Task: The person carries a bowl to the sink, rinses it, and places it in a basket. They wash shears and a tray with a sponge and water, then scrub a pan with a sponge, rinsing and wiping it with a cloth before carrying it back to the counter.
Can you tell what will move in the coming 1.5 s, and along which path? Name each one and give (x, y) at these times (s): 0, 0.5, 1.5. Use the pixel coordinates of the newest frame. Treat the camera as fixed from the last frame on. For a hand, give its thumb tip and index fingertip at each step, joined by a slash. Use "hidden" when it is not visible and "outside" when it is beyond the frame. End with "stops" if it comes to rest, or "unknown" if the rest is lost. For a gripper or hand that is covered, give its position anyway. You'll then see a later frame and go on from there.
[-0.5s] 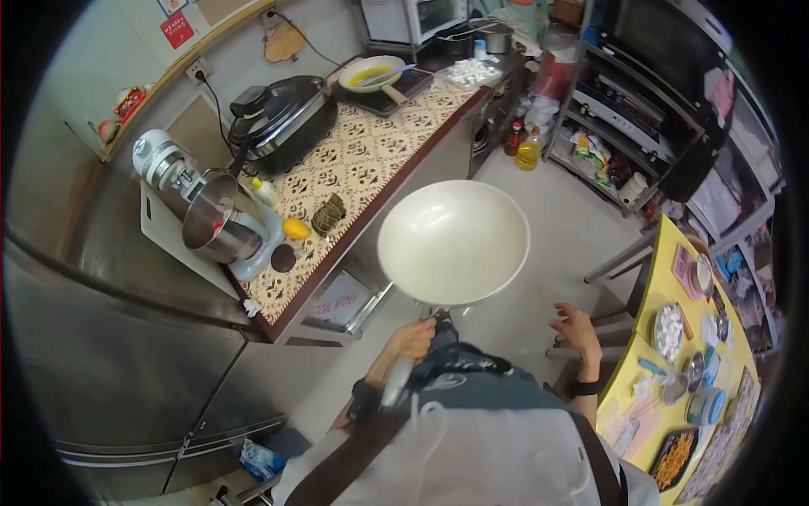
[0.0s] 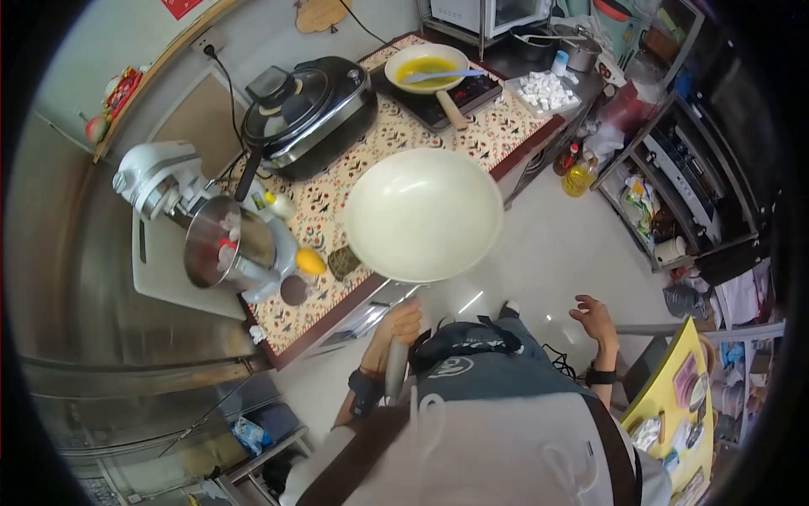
large white frying pan: (423, 216) (396, 169) (380, 177)
left hand: (412, 301)/(404, 312) (433, 226)/(436, 240) (348, 253)/(340, 247)
right hand: (573, 312)/(580, 298) (606, 208)/(605, 196) (539, 207)/(534, 196)

